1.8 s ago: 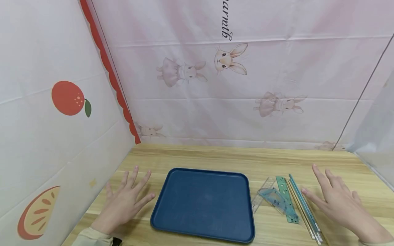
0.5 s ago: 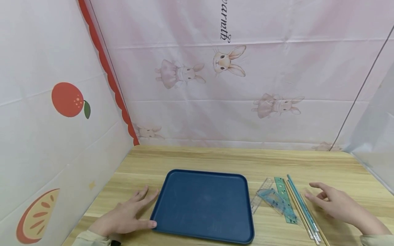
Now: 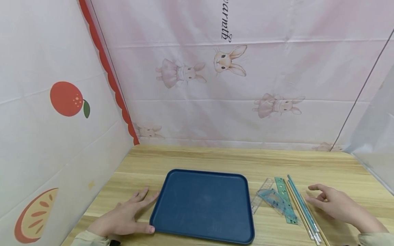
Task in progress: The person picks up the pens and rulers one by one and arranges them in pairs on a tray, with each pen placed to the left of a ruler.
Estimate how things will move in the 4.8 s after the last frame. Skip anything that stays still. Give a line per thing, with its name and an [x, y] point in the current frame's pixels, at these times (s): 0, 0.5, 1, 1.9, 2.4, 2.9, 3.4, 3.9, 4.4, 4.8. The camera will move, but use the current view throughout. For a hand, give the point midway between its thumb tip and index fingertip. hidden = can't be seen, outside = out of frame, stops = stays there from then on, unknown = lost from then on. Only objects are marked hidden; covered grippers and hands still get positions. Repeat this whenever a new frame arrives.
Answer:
wooden pencil with white eraser: [315, 219] [315, 219] [315, 220] [320, 219] [322, 219] [308, 212] [285, 205] [267, 200] [249, 197] [235, 195]
right hand: [303, 192] [302, 197] [302, 197] [305, 201] [307, 197] [297, 183] [277, 176] [261, 173] [244, 171] [230, 171]

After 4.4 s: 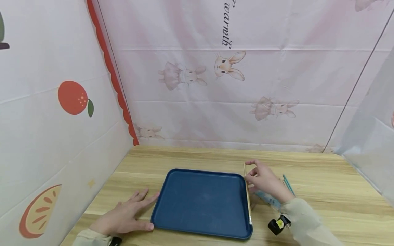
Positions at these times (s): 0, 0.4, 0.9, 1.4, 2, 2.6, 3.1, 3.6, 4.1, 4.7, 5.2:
wooden pencil with white eraser: [247, 193] [235, 192] [216, 191] [200, 190] [184, 191] [173, 193] [169, 196] [166, 197] stops
right hand: [242, 170] [229, 170] [212, 169] [196, 169] [182, 171] [173, 174] [172, 173] [167, 183] [166, 181] [167, 182] [174, 182]

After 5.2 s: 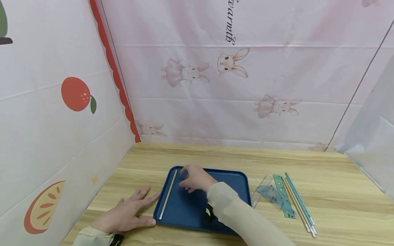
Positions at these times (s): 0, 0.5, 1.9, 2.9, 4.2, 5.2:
right hand: [176, 179] [188, 178] [235, 185] [266, 180] [271, 191] [273, 191]

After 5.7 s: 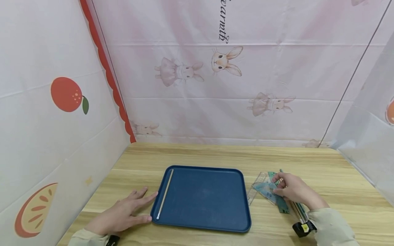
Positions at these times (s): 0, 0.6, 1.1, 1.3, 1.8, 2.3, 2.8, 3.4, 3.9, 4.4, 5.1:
clear triangle ruler: [270, 188] [272, 186] [268, 184] [262, 180] [237, 176] [221, 178] [208, 177] [198, 179] [190, 183] [184, 184] [178, 186]
right hand: [269, 187] [272, 181] [268, 174] [262, 171] [238, 165] [222, 164] [211, 164] [201, 167] [191, 171] [184, 173] [179, 175]

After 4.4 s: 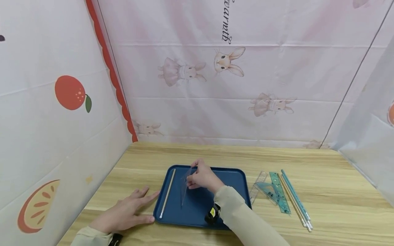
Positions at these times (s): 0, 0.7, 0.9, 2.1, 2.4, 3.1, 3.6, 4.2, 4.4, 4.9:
clear triangle ruler: [186, 183] [180, 184] [178, 185] [175, 190] stops
right hand: [186, 172] [181, 174] [180, 175] [176, 183] [176, 183] [182, 181] [191, 178] [205, 179] [208, 179] [217, 182]

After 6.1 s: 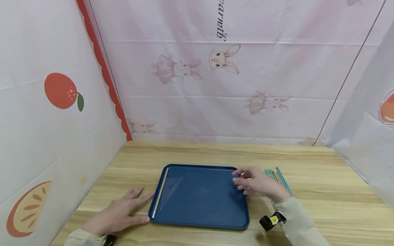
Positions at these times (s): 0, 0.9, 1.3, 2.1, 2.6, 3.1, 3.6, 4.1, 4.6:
teal pencil: [286, 183] [286, 183] [286, 183] [286, 183] [286, 183] [291, 192] stops
right hand: [230, 178] [258, 167] [268, 167] [281, 171] [284, 176] [283, 179] [283, 180] stops

